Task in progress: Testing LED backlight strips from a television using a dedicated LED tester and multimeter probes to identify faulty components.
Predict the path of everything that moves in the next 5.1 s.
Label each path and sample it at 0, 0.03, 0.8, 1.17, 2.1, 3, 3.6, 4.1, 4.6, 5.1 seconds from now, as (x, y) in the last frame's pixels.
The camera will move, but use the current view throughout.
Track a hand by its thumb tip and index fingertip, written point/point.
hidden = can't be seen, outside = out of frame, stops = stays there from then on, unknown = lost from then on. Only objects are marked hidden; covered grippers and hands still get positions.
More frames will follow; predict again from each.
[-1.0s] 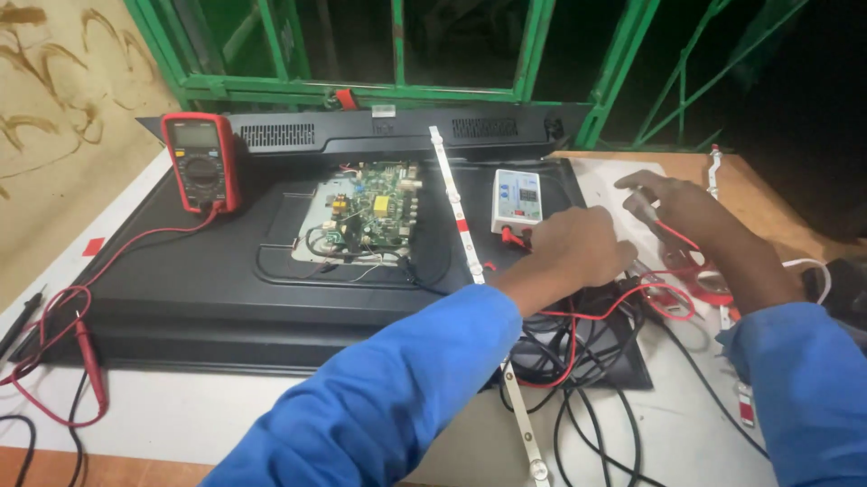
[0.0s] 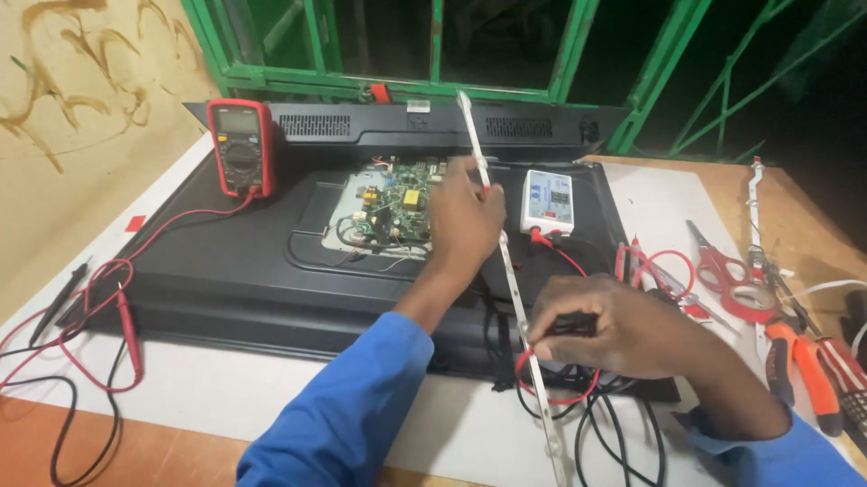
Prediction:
white LED backlight strip with red tape: (509, 268) (509, 264) (380, 141) (402, 169) (468, 235) (467, 238) (442, 238) (456, 240) (473, 250) (475, 251)
left hand: (494, 190)/(471, 166) (493, 182)/(470, 157) (269, 28)/(240, 15) (267, 109)/(278, 129) (361, 227)/(362, 211) (341, 213)/(374, 223) (333, 208)/(360, 216) (347, 214)/(372, 218) (374, 231)/(392, 226) (394, 238)/(415, 259)
right hand: (534, 355)/(531, 349) (539, 364)/(538, 360) (547, 330)/(565, 331) (609, 251)/(613, 248) (658, 244)/(657, 266) (664, 250)/(666, 251) (601, 263)/(613, 240) (561, 258)/(562, 238) (562, 266)/(555, 249) (566, 267)/(562, 247)

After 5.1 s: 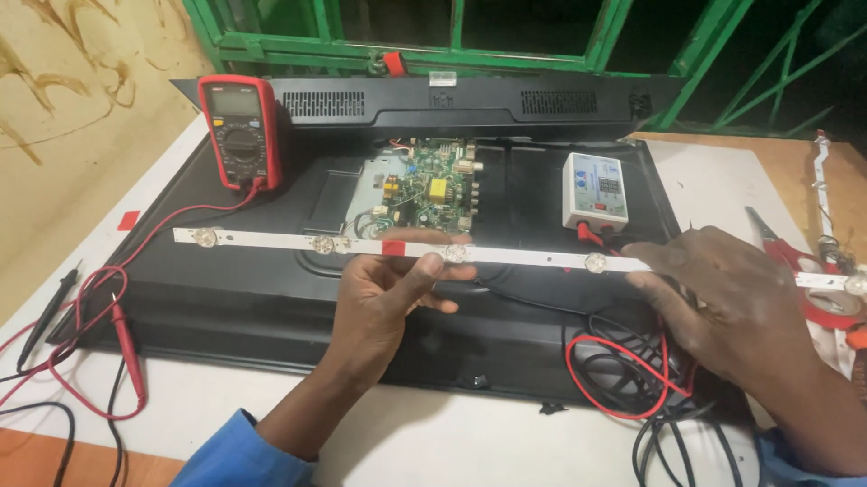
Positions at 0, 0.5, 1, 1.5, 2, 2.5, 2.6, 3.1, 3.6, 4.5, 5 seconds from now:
white LED backlight strip with red tape: (526, 257) (528, 256) (529, 255) (531, 246) (541, 139) (813, 108) (830, 124) (840, 165) (863, 152) outside (852, 222)
tangled red and black LED tester leads: (637, 363) (637, 363) (637, 363) (637, 363) (637, 363) (637, 363) (637, 363) (637, 363) (670, 340) (654, 354) (643, 344)
left hand: (440, 252)/(462, 275) (442, 261)/(465, 277) (408, 237)/(449, 275) (411, 236)/(437, 234) (418, 254)/(441, 264) (546, 300)/(546, 311) (602, 308)/(604, 312) outside/(848, 326) (783, 374)/(802, 374) (773, 345)/(701, 382) (682, 312)/(681, 319)
right hand: (638, 278)/(632, 253) (636, 274)/(630, 254) (634, 271)/(632, 253) (646, 256)/(631, 249) (701, 235)/(680, 228) (789, 201)/(770, 204) (805, 200)/(795, 212) (822, 201)/(825, 207) (832, 190)/(810, 221) (863, 237)/(818, 205) (828, 246)/outside

